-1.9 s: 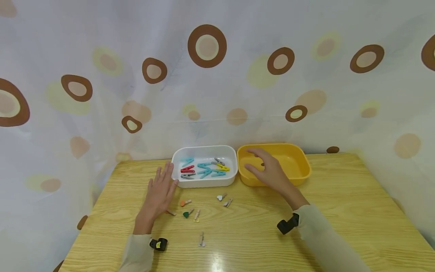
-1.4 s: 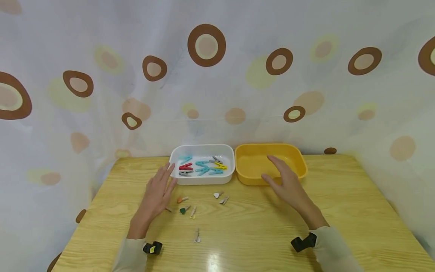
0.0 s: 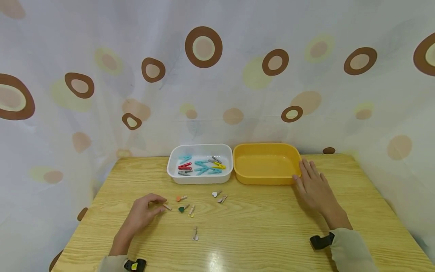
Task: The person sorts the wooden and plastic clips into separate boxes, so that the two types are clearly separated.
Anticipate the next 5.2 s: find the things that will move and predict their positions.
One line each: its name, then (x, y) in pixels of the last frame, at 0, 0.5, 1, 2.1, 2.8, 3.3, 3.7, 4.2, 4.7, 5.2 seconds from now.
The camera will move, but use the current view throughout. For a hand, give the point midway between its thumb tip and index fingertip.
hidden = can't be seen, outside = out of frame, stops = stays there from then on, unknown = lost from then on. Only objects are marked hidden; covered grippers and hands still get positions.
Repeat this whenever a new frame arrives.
small wooden clip with pinkish tip: (167, 207) (168, 208) (169, 208) (176, 203) (192, 194) (212, 184) (225, 176) (238, 167) (248, 161) (255, 159)
left hand: (173, 202) (174, 204) (175, 205) (181, 200) (198, 191) (216, 182) (227, 175) (240, 165) (250, 159) (256, 158)

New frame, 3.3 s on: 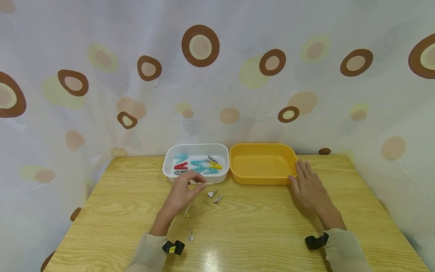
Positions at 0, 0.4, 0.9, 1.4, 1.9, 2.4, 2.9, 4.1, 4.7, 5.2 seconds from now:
small wooden clip with pinkish tip: (208, 184) (221, 176) (234, 167) (244, 161) (251, 159) (250, 161) (245, 172) stops
left hand: (212, 182) (223, 175) (237, 166) (246, 159) (252, 159) (253, 159) (253, 159) (235, 174) (213, 182) (196, 188)

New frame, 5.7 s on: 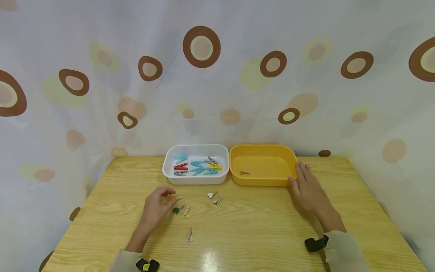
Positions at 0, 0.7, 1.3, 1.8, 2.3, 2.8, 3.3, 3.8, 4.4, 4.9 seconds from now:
wooden clip with orange heart: (177, 199) (176, 199) (176, 197) (179, 196) (186, 194) (200, 187) (216, 178) (232, 172) (250, 165) (259, 166)
left hand: (183, 193) (182, 197) (182, 195) (185, 194) (192, 193) (205, 186) (221, 178) (236, 170) (253, 163) (263, 165)

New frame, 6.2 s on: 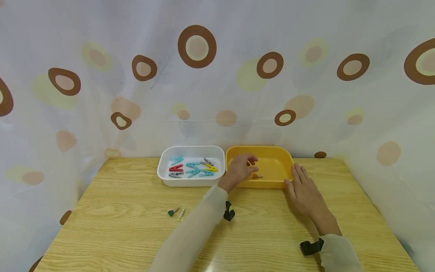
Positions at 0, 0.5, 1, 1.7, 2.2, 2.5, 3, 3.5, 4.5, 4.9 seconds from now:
wooden clip with green heart: (173, 212) (173, 212) (173, 212) (173, 212) (173, 212) (173, 212) (173, 212) (173, 212) (175, 207) (183, 202)
left hand: (261, 164) (255, 165) (245, 172) (216, 186) (198, 193) (187, 197) (181, 206) (180, 210) (181, 206) (188, 201)

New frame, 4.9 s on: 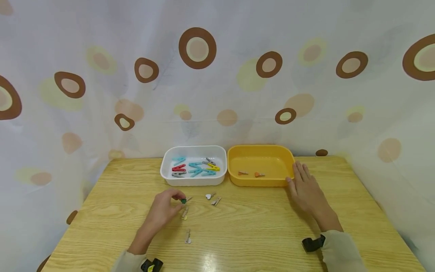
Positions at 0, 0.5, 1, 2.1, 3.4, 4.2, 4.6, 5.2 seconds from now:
wooden clip with green heart: (186, 200) (201, 194) (222, 183) (262, 169) (272, 172) stops
left hand: (191, 200) (206, 193) (226, 183) (264, 168) (276, 167) (266, 163) (255, 167) (227, 178)

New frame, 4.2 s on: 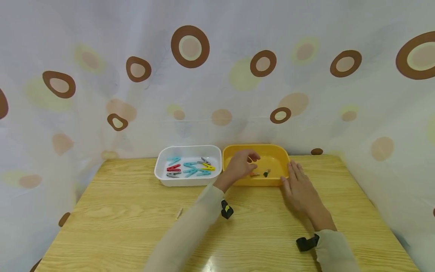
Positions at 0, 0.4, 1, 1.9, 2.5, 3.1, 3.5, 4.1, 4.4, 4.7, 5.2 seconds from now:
wooden clip with yellow heart: (179, 214) (179, 214) (179, 214) (179, 214) (179, 214) (179, 214) (179, 213) (183, 211) (186, 207) (196, 199) (213, 186)
left hand: (261, 161) (250, 165) (222, 177) (192, 196) (187, 206) (188, 210) (189, 208) (191, 206) (194, 202) (203, 194) (219, 182)

